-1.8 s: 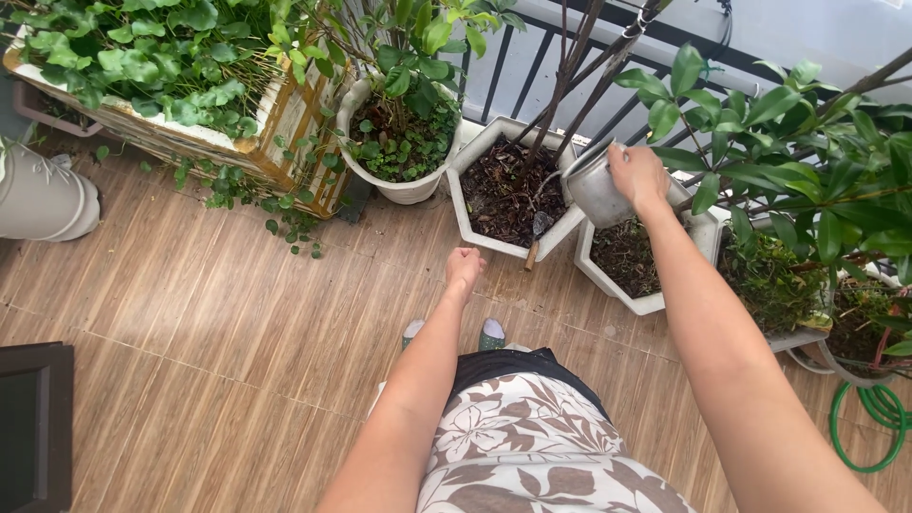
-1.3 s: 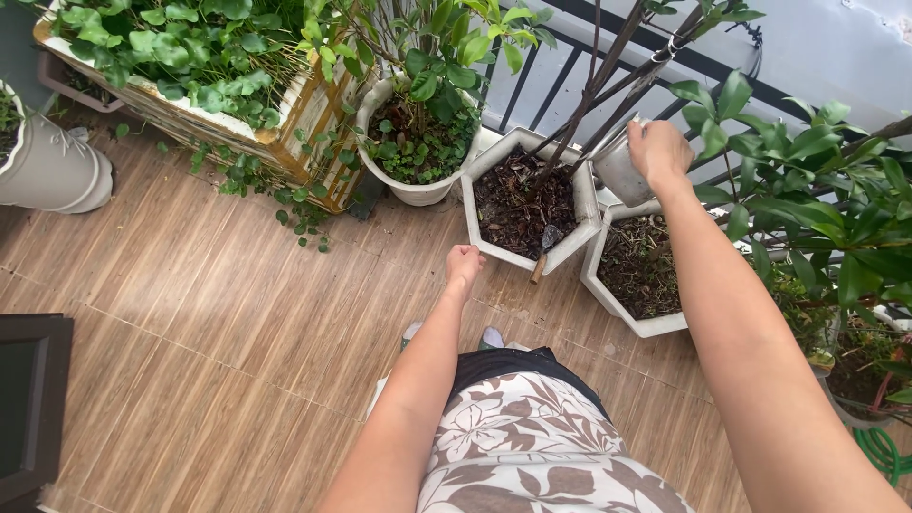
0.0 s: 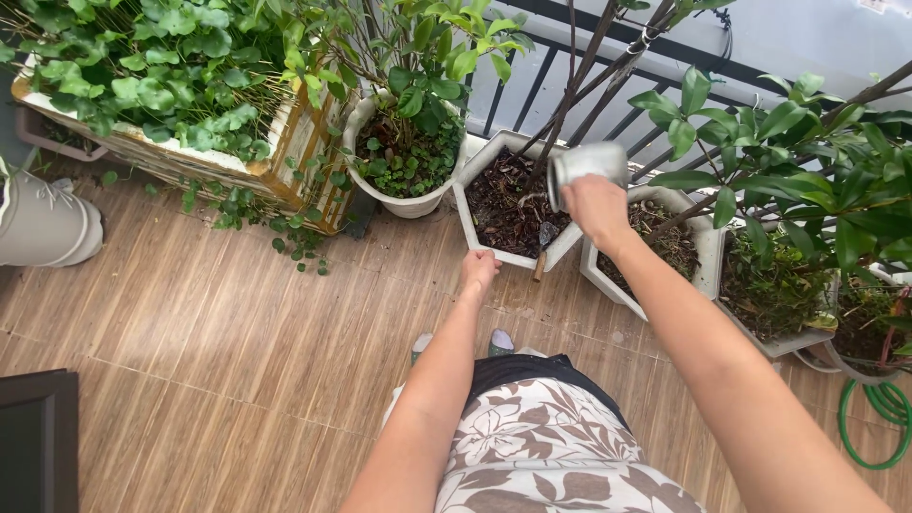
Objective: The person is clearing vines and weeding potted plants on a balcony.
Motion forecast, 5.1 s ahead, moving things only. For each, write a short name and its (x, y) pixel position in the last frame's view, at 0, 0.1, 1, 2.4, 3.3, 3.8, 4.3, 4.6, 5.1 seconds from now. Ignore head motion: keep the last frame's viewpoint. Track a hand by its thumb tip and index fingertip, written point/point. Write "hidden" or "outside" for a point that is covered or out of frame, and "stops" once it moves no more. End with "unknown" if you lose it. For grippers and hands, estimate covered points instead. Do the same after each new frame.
small metal watering can: (587, 174) (578, 195) (488, 242) (399, 222) (404, 245) stops
bunch of round-leaved vines: (278, 224) (278, 224) (278, 224) (278, 224) (278, 224) (278, 224) (352, 193) (346, 211) (355, 203)
left hand: (490, 250)/(491, 254) (490, 251)/(490, 255) (480, 231)/(455, 249) (397, 218)/(380, 211) (398, 227)/(395, 219) (350, 135)/(336, 144) (341, 169)/(351, 171) (338, 189)/(349, 189) (340, 187)/(354, 183)
right hand: (560, 192)/(574, 199) (576, 188)/(584, 202) (508, 250)/(499, 262) (391, 151)/(391, 155) (385, 153)/(394, 147) (385, 148)/(388, 153) (395, 120)/(394, 119) (369, 138)/(374, 146) (385, 143)/(383, 155)

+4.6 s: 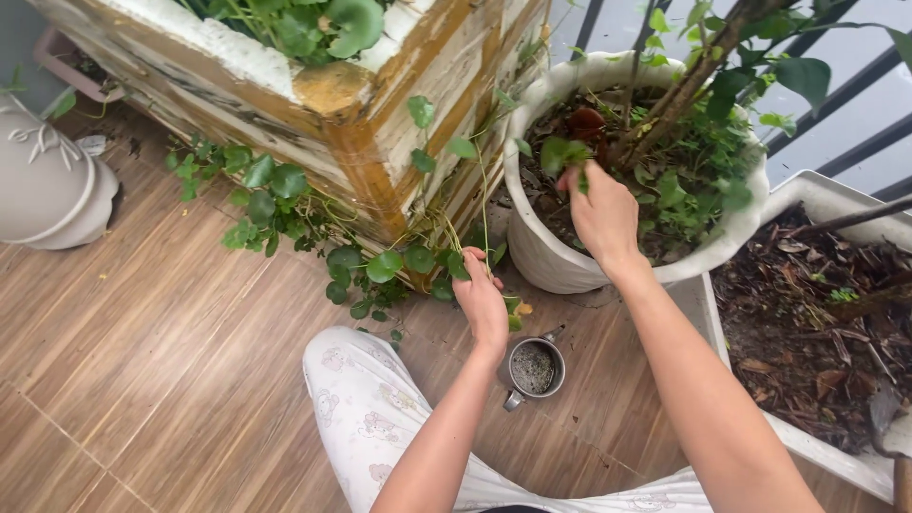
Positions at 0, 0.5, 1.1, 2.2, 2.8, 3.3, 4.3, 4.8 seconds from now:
bunch of round-leaved vines: (442, 266) (448, 264) (470, 252) (486, 304) (464, 291) (360, 270) (391, 291) (288, 201)
left hand: (466, 253)/(485, 258) (473, 253)/(500, 250) (472, 253)/(496, 265) (490, 360)/(492, 342) (348, 236)/(302, 271) (288, 226)/(273, 209) (253, 167)/(142, 154) (205, 166)/(199, 156)
right hand: (568, 173)/(565, 190) (605, 193)/(585, 215) (486, 154)/(486, 163) (499, 298)/(487, 313) (457, 281)/(457, 285) (351, 240)/(333, 243) (385, 285)/(389, 305) (275, 161)/(257, 158)

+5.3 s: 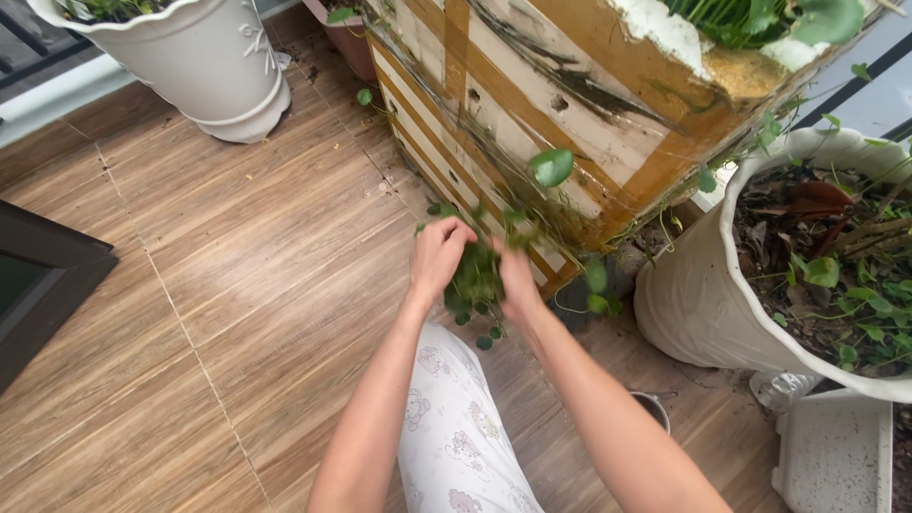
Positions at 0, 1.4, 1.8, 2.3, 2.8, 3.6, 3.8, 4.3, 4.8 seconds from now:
bunch of round-leaved vines: (480, 271) (536, 350) (505, 319) (495, 317) (500, 319) (586, 304) (584, 305) (521, 388) (526, 372)
left hand: (464, 233)/(472, 238) (483, 256)/(469, 263) (494, 299)/(488, 295) (485, 319)/(488, 314) (456, 290)/(463, 293) (481, 320)/(482, 319) (485, 317)/(486, 314) (470, 308)/(445, 289) (486, 354)/(484, 344)
right hand: (497, 239)/(482, 241) (550, 347)/(539, 351) (514, 306)/(508, 303) (523, 299)/(510, 296) (513, 301)/(500, 291) (558, 295)/(565, 298) (560, 299)/(565, 304) (506, 391)/(505, 415) (508, 354)/(514, 361)

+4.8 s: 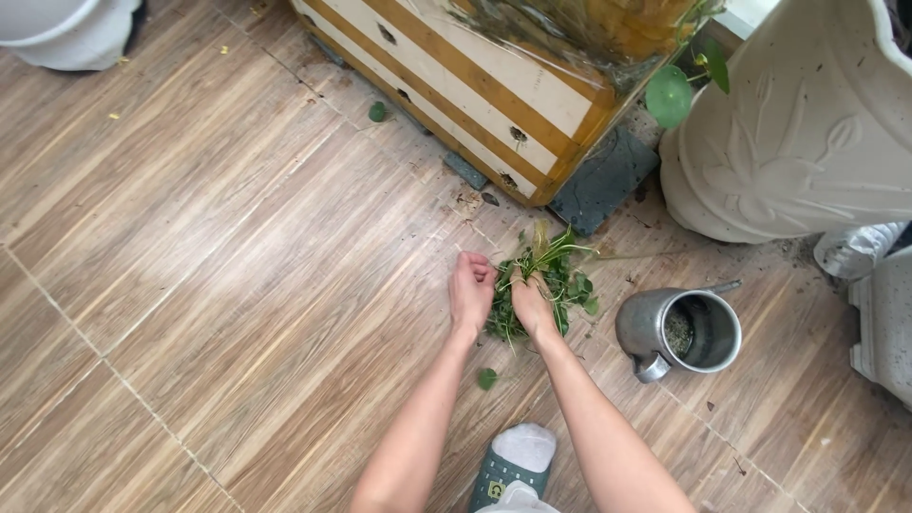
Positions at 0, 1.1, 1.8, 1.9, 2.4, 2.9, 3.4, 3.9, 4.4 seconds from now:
bunch of round-leaved vines: (539, 285) (507, 238) (409, 159) (394, 138) outside outside outside (629, 119) (748, 7)
left hand: (488, 271)/(484, 260) (394, 132)/(373, 118) outside outside (346, 18)/(349, 16) outside outside (308, 33)/(314, 31) (416, 15)/(426, 19)
right hand: (515, 268)/(522, 277) (509, 222)/(497, 225) (416, 141)/(410, 141) (398, 116)/(391, 118) outside outside outside (671, 86)/(651, 93) outside

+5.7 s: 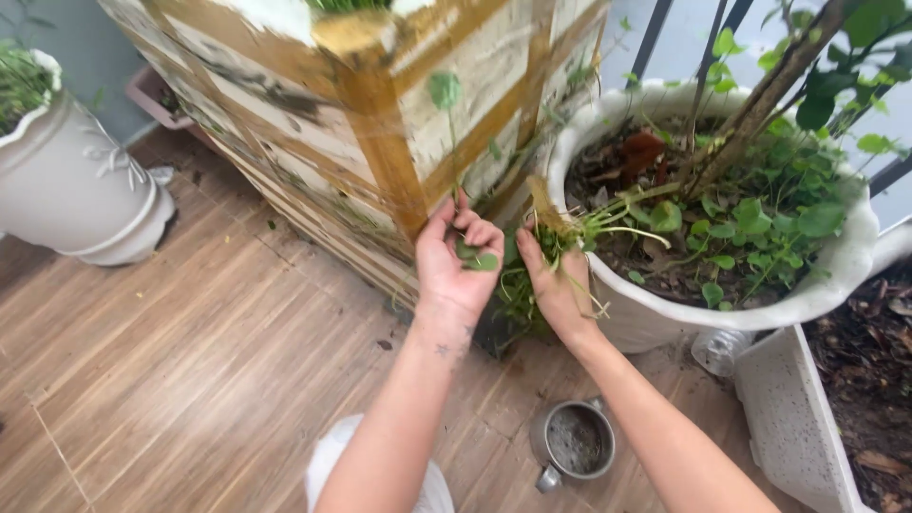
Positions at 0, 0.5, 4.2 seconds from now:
bunch of round-leaved vines: (549, 264) (515, 176) hidden
left hand: (448, 200)/(462, 195) (454, 220)/(455, 218) (538, 257)/(540, 251)
right hand: (524, 236)/(528, 229) (516, 176)/(519, 150) (804, 14)/(804, 62)

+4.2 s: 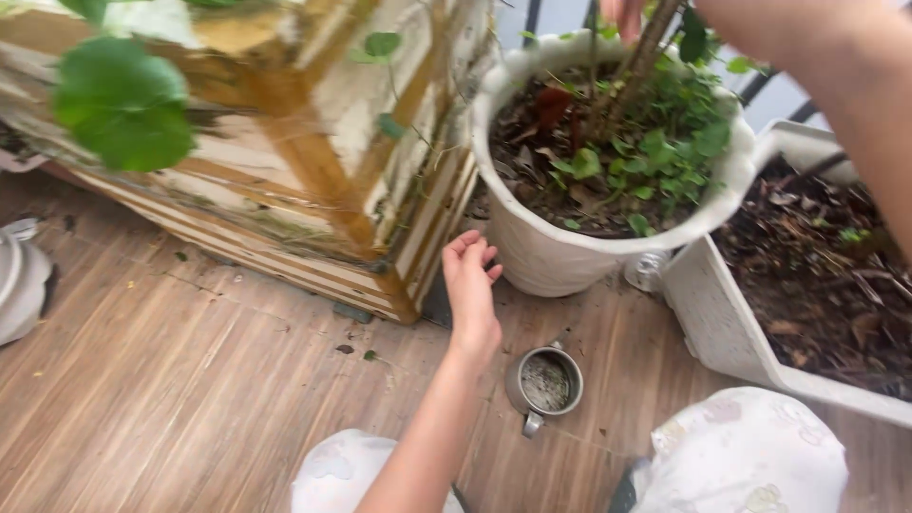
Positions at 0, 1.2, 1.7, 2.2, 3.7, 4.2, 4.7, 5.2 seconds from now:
clear plastic cup: (646, 271) (646, 271) (646, 271) (646, 271) (621, 327) (610, 330) stops
clump of small-leaved weeds: (681, 107) (681, 107) (666, 110) (670, 115) (706, 109) (694, 96) (663, 85) (641, 98)
left hand: (477, 243)/(476, 235) (593, 189)/(562, 151) (594, 193)/(562, 160) (650, 307)/(632, 301) (637, 375)/(642, 355) (646, 218)/(648, 190) (599, 161)/(560, 126) (590, 155)/(558, 136)
right hand: outside/(666, 20) (683, 167)/(726, 137) (677, 130)/(662, 116) (687, 138)/(691, 124) (748, 103)/(736, 106) (669, 115)/(717, 109) (653, 95)/(682, 76) (644, 92)/(636, 104)

